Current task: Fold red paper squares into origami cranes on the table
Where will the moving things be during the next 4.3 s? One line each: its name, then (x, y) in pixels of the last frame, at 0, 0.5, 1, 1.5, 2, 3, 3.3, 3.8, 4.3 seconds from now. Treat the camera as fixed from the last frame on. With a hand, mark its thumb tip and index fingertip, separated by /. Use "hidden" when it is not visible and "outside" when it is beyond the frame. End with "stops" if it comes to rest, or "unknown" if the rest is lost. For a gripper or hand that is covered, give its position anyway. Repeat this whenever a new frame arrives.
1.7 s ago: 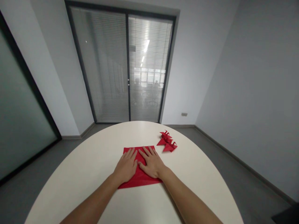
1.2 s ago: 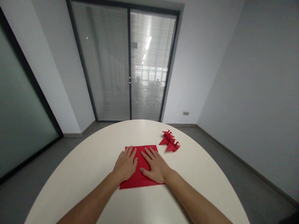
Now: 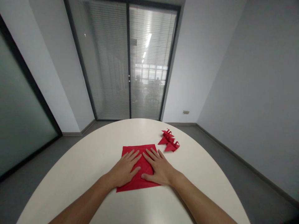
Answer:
red paper square: (138, 167) (138, 167) (137, 158) (137, 158) (136, 154) (137, 156) (137, 157) (137, 156) (138, 159)
left hand: (140, 168)/(142, 155) (135, 168)/(137, 153) (137, 172)/(139, 157) (135, 173)/(135, 171) (124, 173)/(131, 162) (127, 155)/(130, 157) (126, 154)/(126, 157) (124, 154)/(125, 149) (135, 162)/(135, 150)
right hand: (141, 178)/(143, 153) (141, 178)/(143, 153) (143, 180)/(141, 157) (146, 177)/(143, 158) (151, 164)/(147, 164) (152, 155)/(153, 152) (153, 155)/(153, 148) stops

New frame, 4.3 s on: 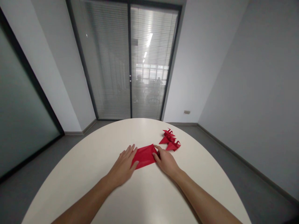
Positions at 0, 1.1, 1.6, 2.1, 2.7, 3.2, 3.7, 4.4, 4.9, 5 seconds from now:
red paper square: (140, 157) (142, 163) (142, 163) (142, 163) (141, 155) (141, 153) (144, 153) (143, 157) (143, 159) (142, 160)
left hand: (137, 161)/(137, 148) (135, 159)/(135, 147) (141, 166)/(141, 154) (137, 162)/(141, 159) (140, 162)/(141, 157) (134, 161)/(139, 159) (137, 159)/(138, 155) (136, 159)/(137, 146) (141, 166)/(145, 154) (142, 167)/(146, 154)
right hand: (154, 153)/(154, 146) (142, 169)/(145, 153) (149, 163)/(149, 150) (152, 165)/(143, 158) (148, 169)/(145, 163) (148, 169)/(146, 156) (152, 156)/(150, 158) (150, 157)/(150, 145) (146, 163)/(143, 151) (145, 164)/(142, 152)

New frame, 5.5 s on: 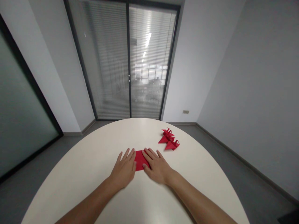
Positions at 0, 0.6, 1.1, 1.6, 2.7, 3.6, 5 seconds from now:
left hand: (135, 163)/(137, 153) (137, 166)/(140, 156) (138, 164)/(140, 156) (135, 162)/(141, 161) (142, 168)/(144, 166) (134, 159)/(138, 151) (135, 162)/(138, 154)
right hand: (143, 165)/(142, 152) (144, 164)/(146, 151) (148, 162)/(144, 155) (147, 166)/(148, 160) (147, 174)/(148, 165) (151, 157)/(147, 149) (143, 171)/(142, 154)

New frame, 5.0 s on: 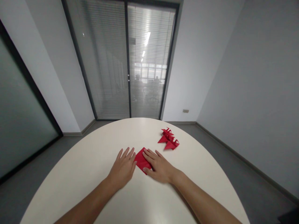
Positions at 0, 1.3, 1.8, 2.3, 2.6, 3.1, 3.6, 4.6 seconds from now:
left hand: (135, 162)/(137, 153) (131, 155)/(136, 147) (130, 155)/(133, 145) (132, 159)/(137, 150) (134, 160)/(134, 150) (130, 157)/(136, 150) (134, 167)/(139, 160) (135, 164)/(142, 155)
right hand: (143, 170)/(142, 153) (144, 180)/(139, 154) (146, 176)/(138, 157) (150, 175)/(139, 162) (146, 176)/(140, 161) (146, 175)/(140, 161) (146, 173)/(140, 161) (153, 158)/(147, 148)

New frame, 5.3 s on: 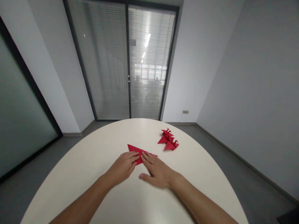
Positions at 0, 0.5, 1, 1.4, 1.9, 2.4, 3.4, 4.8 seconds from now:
red paper square: (141, 155) (138, 157) (141, 163) (140, 163) (142, 163) (139, 160) (139, 159) (138, 164)
left hand: (135, 162)/(141, 157) (131, 160)/(135, 152) (135, 163)/(141, 159) (130, 156)/(134, 151) (137, 164)/(141, 157) (139, 169)/(143, 160) (136, 164)/(140, 161) (130, 157)/(134, 147)
right hand: (140, 176)/(140, 156) (143, 173)/(143, 160) (143, 173)/(141, 170) (144, 174)/(138, 162) (142, 175)/(140, 157) (146, 167)/(141, 157) (145, 160)/(144, 162) (150, 162)/(142, 149)

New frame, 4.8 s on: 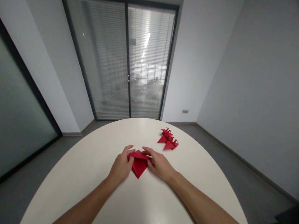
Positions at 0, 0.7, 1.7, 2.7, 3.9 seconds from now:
red paper square: (139, 163) (141, 163) (140, 161) (143, 162) (144, 156)
left hand: (131, 156)/(134, 146) (136, 164)/(142, 154) (136, 163)/(139, 153) (139, 167)/(146, 157) (138, 163)/(141, 157)
right hand: (150, 161)/(142, 149) (143, 174)/(138, 162) (143, 167)/(142, 153) (143, 168)/(142, 151) (145, 162)/(143, 161)

